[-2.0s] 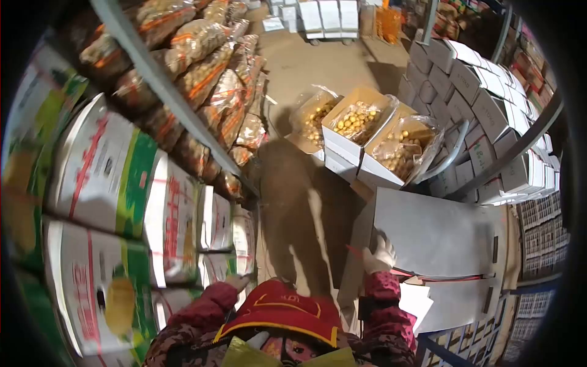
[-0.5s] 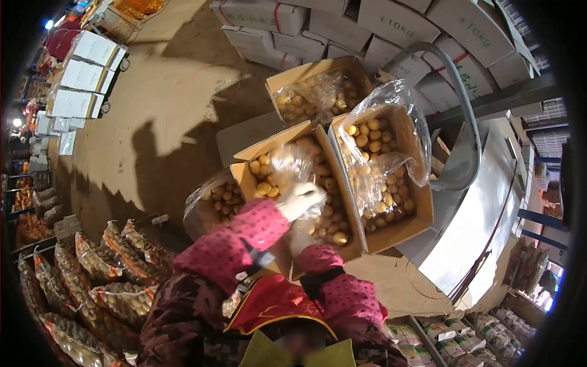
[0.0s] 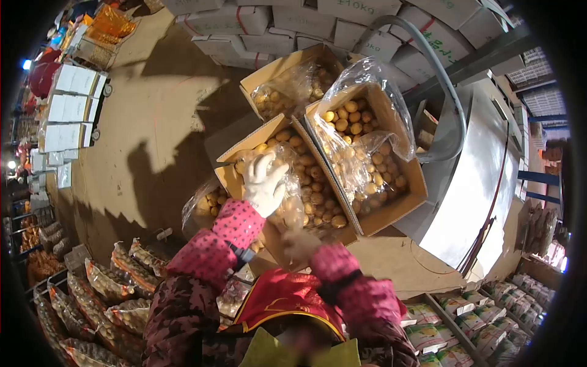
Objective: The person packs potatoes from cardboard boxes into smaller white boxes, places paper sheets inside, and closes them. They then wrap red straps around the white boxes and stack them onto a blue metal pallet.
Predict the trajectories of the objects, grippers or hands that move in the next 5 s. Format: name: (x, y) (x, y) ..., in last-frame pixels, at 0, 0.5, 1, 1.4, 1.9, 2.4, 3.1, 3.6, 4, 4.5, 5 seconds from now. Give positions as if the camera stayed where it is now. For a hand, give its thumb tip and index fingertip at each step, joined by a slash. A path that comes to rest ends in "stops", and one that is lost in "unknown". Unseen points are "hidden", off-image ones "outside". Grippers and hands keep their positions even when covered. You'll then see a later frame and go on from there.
white cardboard box of potatoes: (284, 188) (284, 188) (288, 201) (294, 217) (323, 281) (481, 248) (507, 176) (510, 143) (519, 140) stops
clear plastic liner bag: (280, 188) (293, 190) (538, 146) stops
clear plastic liner bag: (362, 133) (362, 133) (362, 133) (362, 133) (362, 133) (362, 133) (362, 133) (362, 133) (362, 133) (361, 125) (361, 150)
left hand: (279, 186)/(281, 167) (282, 221)/(287, 209) (249, 169)/(238, 161) (243, 210)/(227, 198) (218, 315)/(213, 306) (470, 333)/(473, 320) (511, 175)/(507, 166) (511, 139)/(507, 141) (480, 246)/(477, 244) (338, 104)/(315, 76) (363, 167)/(365, 166)
right hand: (289, 243)/(289, 237) (326, 268)/(334, 266) (318, 257)/(317, 254) (322, 263)/(323, 263) (396, 312)/(398, 308) (522, 262)/(520, 260) (539, 231)/(542, 218) (531, 201)/(535, 198) (497, 206)/(491, 208) (405, 151)/(416, 138) (376, 166)/(372, 164)

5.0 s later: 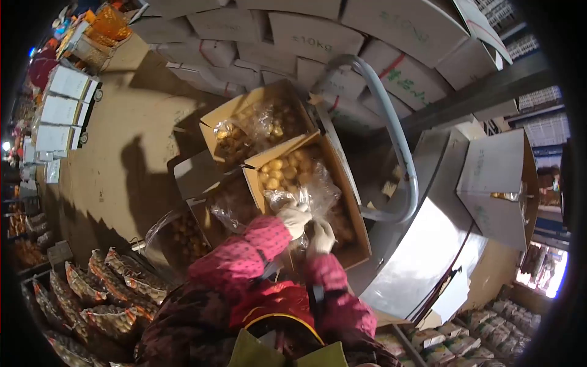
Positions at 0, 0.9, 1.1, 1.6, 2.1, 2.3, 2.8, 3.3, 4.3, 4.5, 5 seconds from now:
white cardboard box of potatoes: (307, 204) (314, 231) (316, 224) (313, 223) (316, 212) (315, 209) (315, 231) (324, 312) (437, 289) (442, 294) (446, 288)
clear plastic liner bag: (307, 200) (453, 291) stops
left hand: (301, 222)/(305, 221) (275, 206)/(262, 195) (263, 230)/(255, 218) (280, 181)/(269, 162) (281, 162)/(273, 152) (279, 163)/(272, 153) (267, 182)/(257, 167) (219, 300)/(213, 291) (488, 235)/(494, 217) (500, 251)/(512, 235) (442, 364)/(447, 354)
right hand: (317, 221)/(313, 218) (321, 283)/(321, 279) (321, 279)/(322, 280) (321, 286)/(320, 282) (325, 276)/(323, 275) (326, 276)/(324, 275) (335, 307)/(330, 309) outside (412, 359)/(399, 357) outside/(386, 366) (428, 353)/(423, 352)

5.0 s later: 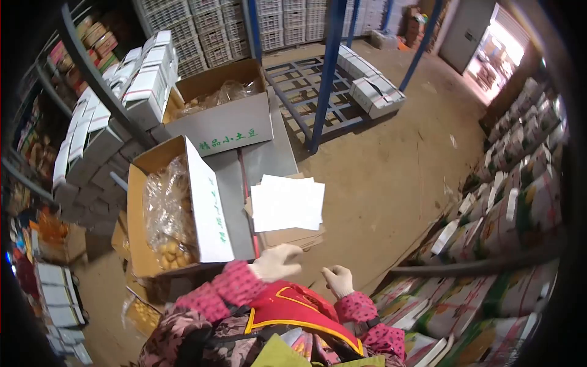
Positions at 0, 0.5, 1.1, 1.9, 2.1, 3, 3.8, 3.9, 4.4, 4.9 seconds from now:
white cardboard box of potatoes: (223, 110) (223, 110) (223, 110) (223, 110) (223, 110) (217, 95) (219, 95) (220, 105) (221, 99) (225, 96)
white paper sheet: (288, 204) (283, 203) (283, 186) (219, 103) (222, 104) (224, 110) (224, 110) (224, 110) (224, 110) (214, 91)
white paper sheet: hidden hidden (283, 221) (284, 211) (283, 211) (145, 234) (171, 200) (171, 212) stops
left hand: (296, 267)/(298, 251) (286, 221)/(276, 214) (293, 210)/(275, 213) (314, 181)/(292, 190) (313, 181)/(292, 190) (142, 169)/(143, 179) (159, 161)/(157, 169) (169, 101)/(167, 106) (199, 103)/(190, 105) (188, 83)/(176, 91)
right hand: (322, 270)/(325, 273) (315, 191)/(318, 184) (306, 149)/(306, 150) (224, 82)/(216, 77) (204, 103)/(185, 104) (222, 66)/(210, 64) (248, 84)/(250, 85) (239, 101)/(243, 102) (257, 86)/(252, 88) (252, 83)/(243, 91)

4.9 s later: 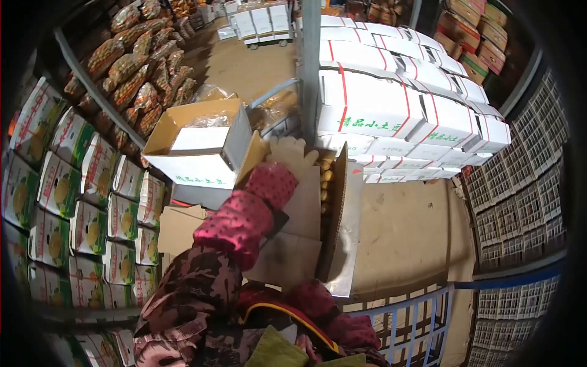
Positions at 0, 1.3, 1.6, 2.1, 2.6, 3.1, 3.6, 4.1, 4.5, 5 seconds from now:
white cardboard box of potatoes: (295, 218) (292, 198) (291, 202) (293, 247) (266, 246) (243, 240) (251, 238) (249, 239) (251, 240) (259, 247)
red plastic strap: (191, 205) (191, 205) (191, 205) (191, 205) (191, 205) (191, 205) (218, 216) (209, 207) (217, 210) (233, 77)
left hand: (312, 159)/(303, 141) (288, 207)/(279, 179) (297, 154)/(288, 144) (286, 193)/(284, 189) (272, 194)/(268, 192) (186, 217)/(181, 205) (173, 196)/(175, 200) (172, 190)/(169, 194) (167, 189)/(169, 191) (212, 141)/(213, 137)
right hand: (272, 258)/(279, 242) (286, 218)/(296, 194) (289, 217)/(299, 190) (291, 269)/(300, 244) (252, 253)/(266, 224) (252, 254)/(264, 229) stops

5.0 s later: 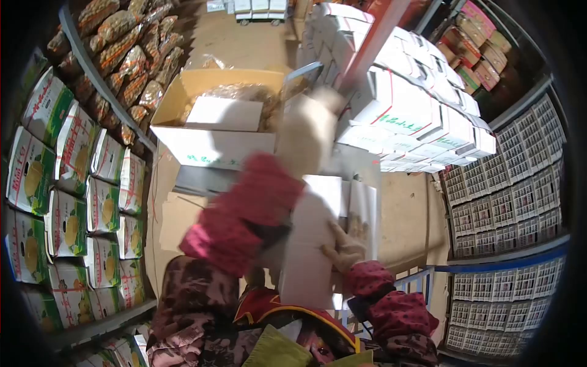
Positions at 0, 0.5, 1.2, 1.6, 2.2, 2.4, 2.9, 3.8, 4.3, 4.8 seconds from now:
white cardboard box of potatoes: (326, 239) (331, 238) (330, 239) (329, 240) (328, 237) (327, 239) (328, 238) (316, 239) (335, 184) (335, 182)
red plastic strap: (362, 60) (340, 186) (340, 205) (362, 211) (347, 209) (342, 208) (339, 139) stops
red plastic strap: hidden hidden hidden hidden hidden hidden hidden hidden (223, 186) (229, 205)
left hand: (323, 122)/(325, 118) (369, 194)/(370, 188) (363, 210)/(367, 188) (369, 226)/(369, 193) (369, 225)/(369, 193) (368, 224)/(368, 190) (369, 221)/(363, 187) (295, 287)/(289, 281) (308, 219)/(305, 214) (169, 181)/(153, 172)
right hand: (324, 248)/(332, 222) (382, 217)/(388, 205) (404, 231)/(405, 235) (386, 220)/(385, 226) (365, 219)/(363, 222) (368, 221)/(367, 221) (367, 235)/(379, 220) (357, 288)/(373, 266) (370, 215)/(369, 209) (378, 215)/(373, 217)

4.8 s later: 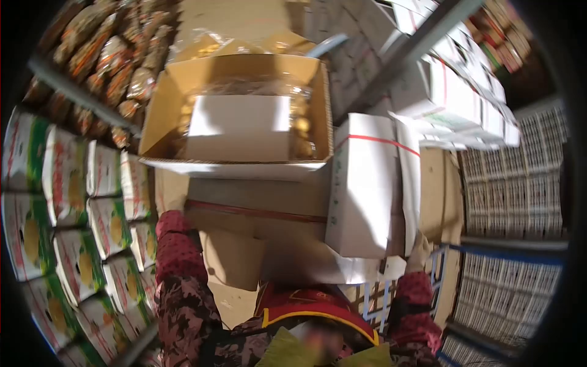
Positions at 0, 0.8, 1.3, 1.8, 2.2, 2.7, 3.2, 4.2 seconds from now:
white cardboard box of potatoes: (374, 188) (386, 191) (386, 191) (387, 193) (386, 192) (387, 191) (387, 192) (373, 193)
red plastic strap: (252, 213) (475, 243) (434, 236) (416, 234) (402, 232) (399, 228) (394, 230) (388, 240)
left hand: (178, 197)/(158, 190) (455, 253)/(456, 243) (435, 243)/(433, 235) (427, 236)/(434, 214) (427, 236)/(432, 215) (427, 233)/(432, 214) (428, 233)/(433, 215) (374, 207)/(383, 185)
right hand: (420, 232)/(413, 231) (484, 225)/(490, 220) (442, 234)/(441, 235) (427, 231)/(425, 231) (404, 225)/(402, 226) (402, 227)/(401, 227) (405, 227)/(403, 225) (411, 236)/(420, 219)

